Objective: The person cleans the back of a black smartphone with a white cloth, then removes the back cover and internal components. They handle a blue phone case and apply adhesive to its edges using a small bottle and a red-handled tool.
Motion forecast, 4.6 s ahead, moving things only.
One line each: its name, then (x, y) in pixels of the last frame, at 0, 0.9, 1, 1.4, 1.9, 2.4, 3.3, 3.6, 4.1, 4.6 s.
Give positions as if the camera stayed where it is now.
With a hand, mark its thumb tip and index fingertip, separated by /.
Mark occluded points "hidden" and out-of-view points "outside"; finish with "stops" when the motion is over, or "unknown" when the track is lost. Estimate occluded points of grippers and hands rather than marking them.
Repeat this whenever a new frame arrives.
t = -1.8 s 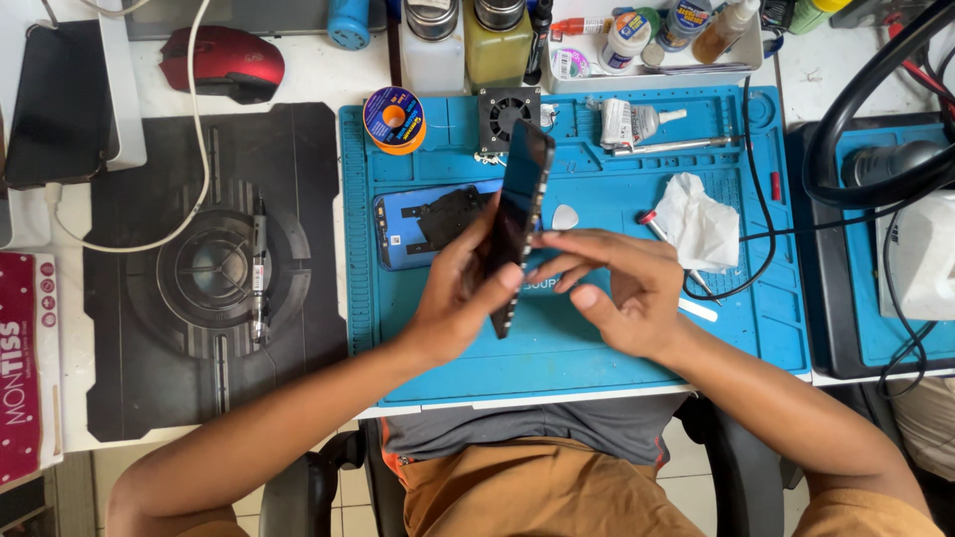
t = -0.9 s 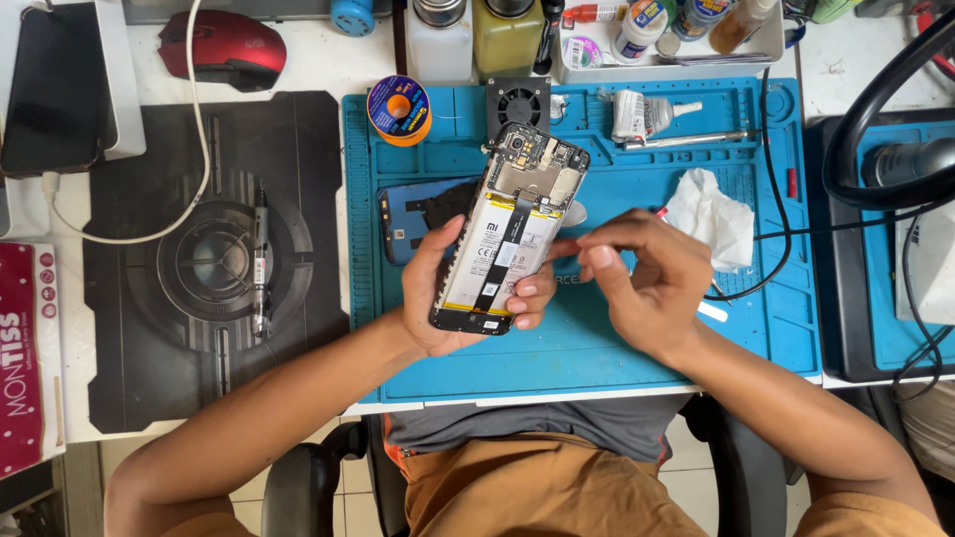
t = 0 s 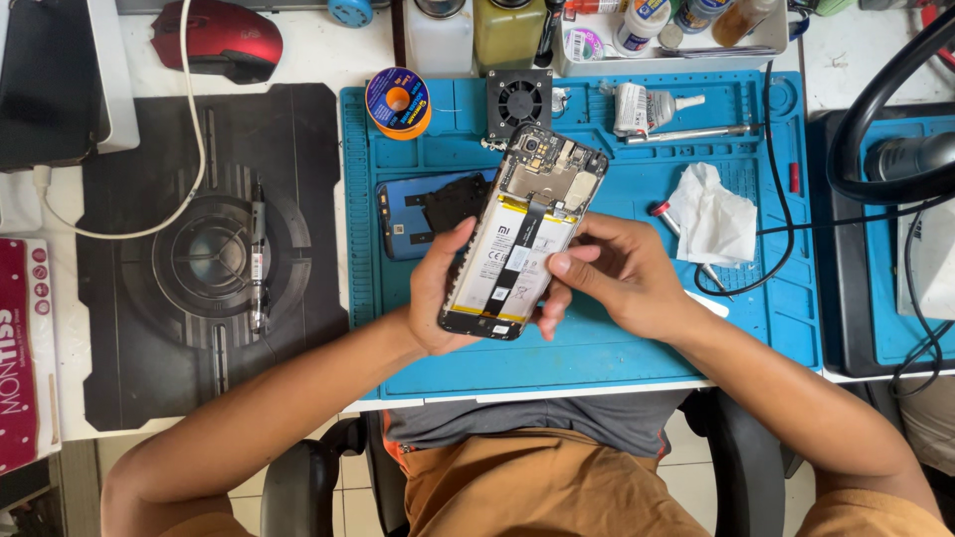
left hand: (466, 215)/(585, 248) (494, 245)/(564, 252) (494, 246)/(564, 254) (495, 249)/(563, 251) (501, 257)/(563, 253) (504, 258)/(563, 254) (505, 258)/(564, 256) (505, 259)/(563, 257) (509, 260)/(563, 258) (522, 292)/(564, 254)
right hand: (560, 265)/(538, 254) (566, 247)/(551, 245) (568, 248)/(550, 246) (567, 251)/(548, 244) (569, 252)/(551, 248) (569, 252)/(550, 248) (569, 249)/(550, 240) (567, 248)/(549, 242) (569, 245)/(548, 237) (551, 273)/(545, 183)

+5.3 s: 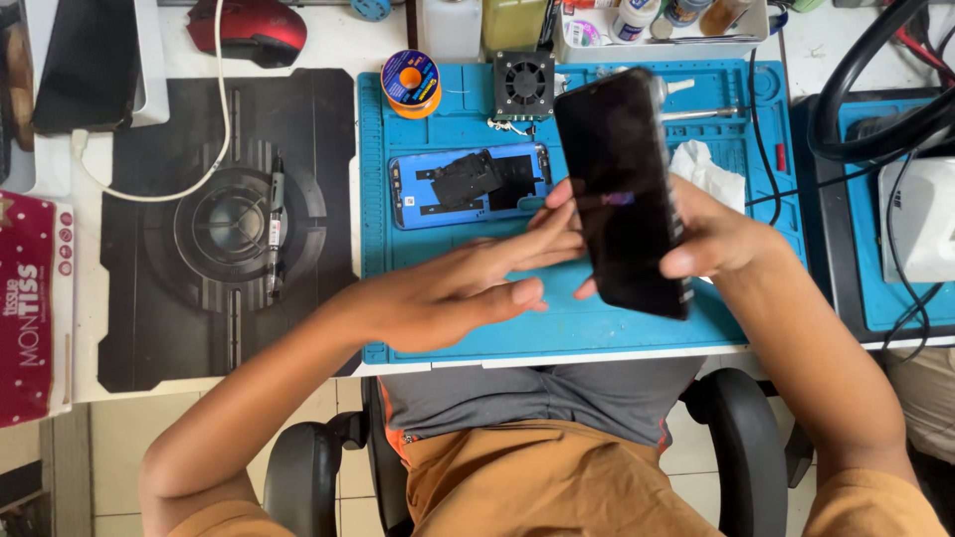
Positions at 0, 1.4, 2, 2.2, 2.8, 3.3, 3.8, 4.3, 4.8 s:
opened black smartphone: (622, 194) (527, 256) (512, 202) (514, 199) (514, 189) stops
blue phone back cover: (470, 185) (436, 160) (424, 156) (419, 161) (387, 158) (375, 180) (376, 187) (367, 188) (383, 180)
black plastic motherboard cover: (466, 178) (430, 150) (422, 156) (418, 161) (387, 159) (386, 190) (390, 196) (391, 212) (425, 131)
left hand: (541, 293)/(573, 191) (389, 226)/(356, 65) (387, 223)/(359, 91) (383, 228)/(360, 98) (366, 225)/(320, 112) (375, 251)/(309, 162) (391, 257)/(331, 187) (398, 260)/(339, 187) (386, 250)/(369, 175)
right hand: (661, 271)/(558, 192) (573, 288)/(512, 206) (552, 233)/(515, 134) (549, 237)/(517, 132) (554, 231)/(517, 143) (555, 232)/(518, 153) (474, 211)/(465, 165) (400, 192)/(384, 170) (450, 115)/(448, 102)

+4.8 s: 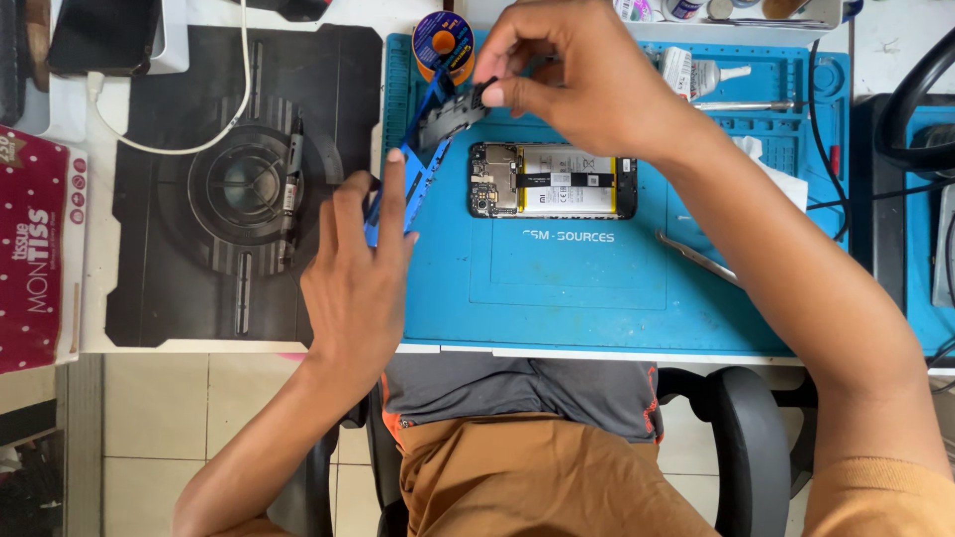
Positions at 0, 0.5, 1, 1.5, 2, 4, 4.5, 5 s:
blue phone back cover: (410, 161) (473, 175) (454, 170) (405, 154) (392, 158) (667, 269) stops
black plastic motherboard cover: (457, 113) (524, 89) (540, 80) (525, 125) (447, 179) hidden (514, 169) (514, 169)
left hand: (405, 237)/(396, 154) (424, 261)/(485, 195) (422, 254)/(448, 190) (387, 216)/(374, 168) (379, 235)/(335, 199) (565, 229)/(602, 177) unknown
right hand: (488, 98)/(488, 83) (560, 69)/(562, 43) (574, 59)/(580, 39) (543, 106)/(539, 93) (454, 140)/(439, 130) unknown

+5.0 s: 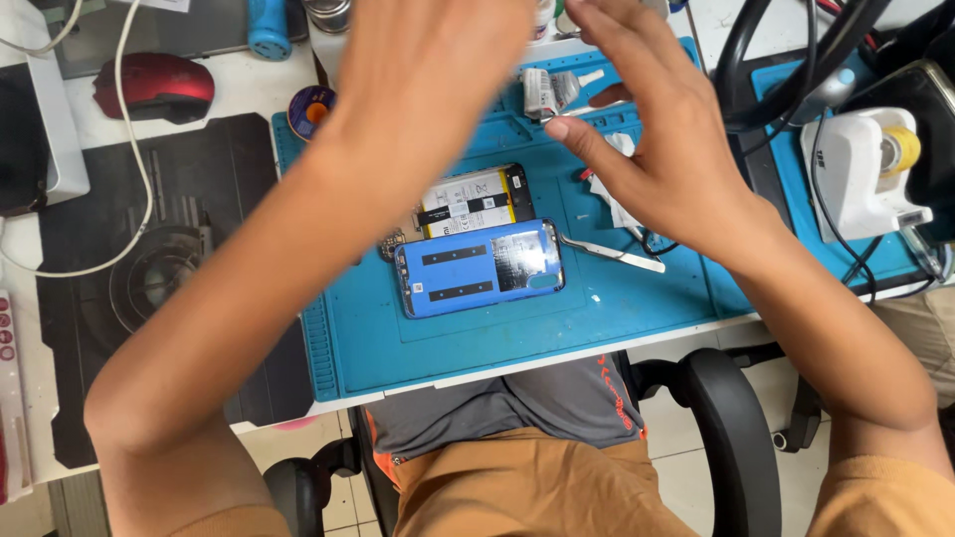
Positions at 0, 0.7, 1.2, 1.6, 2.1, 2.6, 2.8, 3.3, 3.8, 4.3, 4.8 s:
black adhesive tube: hidden (607, 188) (610, 240) (634, 282) (636, 235) (657, 190) (657, 191) (664, 180) (614, 224) (540, 149) (484, 156)
left hand: (492, 19)/(504, 8) (585, 188)/(574, 155) (591, 211)/(574, 191) (592, 273)/(571, 234) (605, 222)/(577, 231) (561, 163)/(564, 146) (559, 167)/(566, 148) (550, 155)/(541, 141) (623, 256)/(627, 203) (559, 182)/(559, 141) (507, 182)/(503, 146)
right hand: (563, 118)/(571, 20) (594, 204)/(588, 169) (604, 241)/(587, 210) (621, 269)/(582, 264) (613, 249)/(623, 208) (635, 195)/(652, 167) (632, 196)/(650, 161) (645, 191)/(678, 160) (633, 233)/(674, 180) (702, 125)/(714, 118) (818, 140)/(799, 162)

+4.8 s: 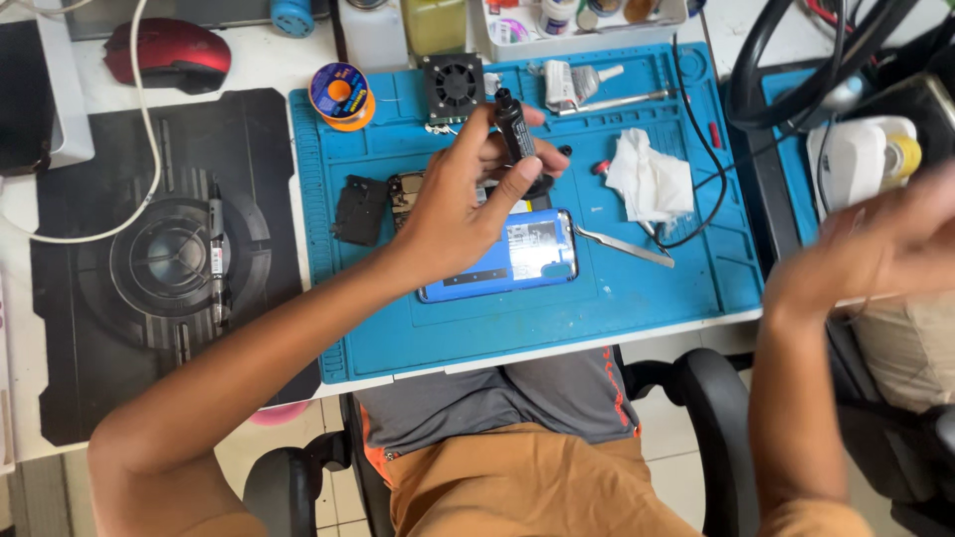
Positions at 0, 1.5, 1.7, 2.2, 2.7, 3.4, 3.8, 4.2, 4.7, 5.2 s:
black adhesive tube: (516, 137) (585, 140) (581, 141) (631, 212) (629, 211) (630, 208) (617, 201) (567, 117) (585, 154) (589, 170)
metal tweezers: (625, 248) (652, 226) (647, 228) hidden hidden hidden hidden (621, 237) (620, 247) (620, 247)
left hand: (539, 164)/(535, 129) (599, 182)/(584, 112) (599, 185)/(579, 119) (623, 255)/(636, 172) (619, 251)/(625, 180) (620, 249)/(628, 177) (615, 238)/(615, 171) (575, 150)/(562, 102) (583, 180)/(588, 143) (586, 190)/(594, 157)
right hand: (834, 142)/(814, 162) (666, 240)/(667, 228) (656, 243)/(657, 231) (582, 273)/(592, 248) (581, 272)/(593, 246) (584, 270)/(597, 247) (582, 270)/(591, 244) (623, 266)/(638, 246) (740, 127)/(750, 124) (702, 137)/(734, 136)

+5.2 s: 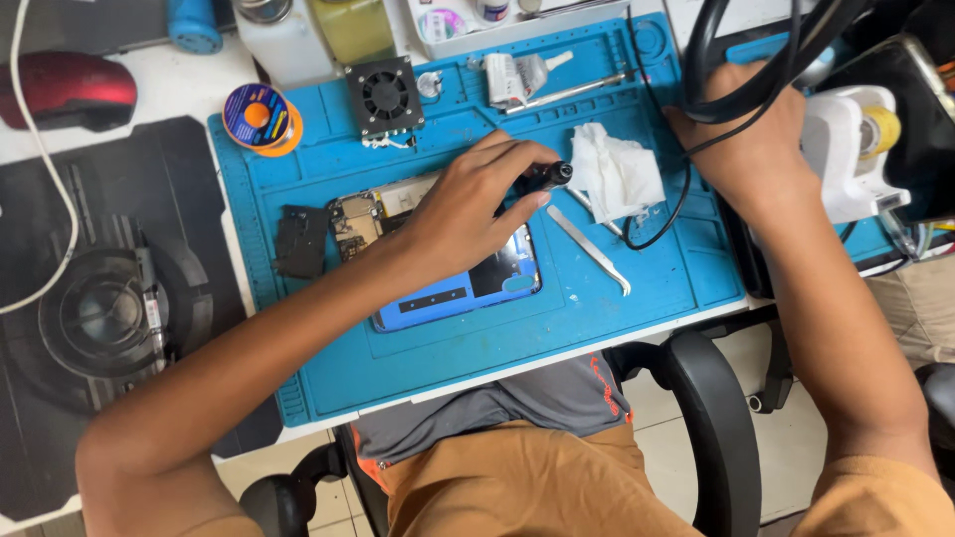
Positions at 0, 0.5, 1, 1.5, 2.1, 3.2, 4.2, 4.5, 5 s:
black adhesive tube: (543, 176) (529, 177) (532, 185) (528, 152) (556, 168) (576, 212) (577, 211) (574, 214) (556, 181)
metal tweezers: (589, 249) (589, 249) (589, 249) (577, 240) (605, 230) hidden hidden hidden (598, 238)
small red applicator tip: hidden hidden (638, 259) (628, 236) (618, 213) (602, 220) (596, 219) (608, 223) (632, 230)
left hand: (542, 198)/(548, 161) (535, 201)/(531, 166) (535, 209)/(530, 175) (537, 179)/(523, 144) (560, 205)/(550, 159) (573, 244)/(569, 200) (574, 243)/(569, 197) (574, 245)/(570, 201) (559, 212)/(550, 168)
right hand: (672, 115)/(706, 112) (778, 114)/(804, 115) (658, 293)/(672, 246) (569, 248)/(586, 206) (573, 244)/(626, 176) (563, 265)/(603, 185) (568, 252)/(590, 194) (569, 252)/(587, 198) (617, 282)/(619, 227)

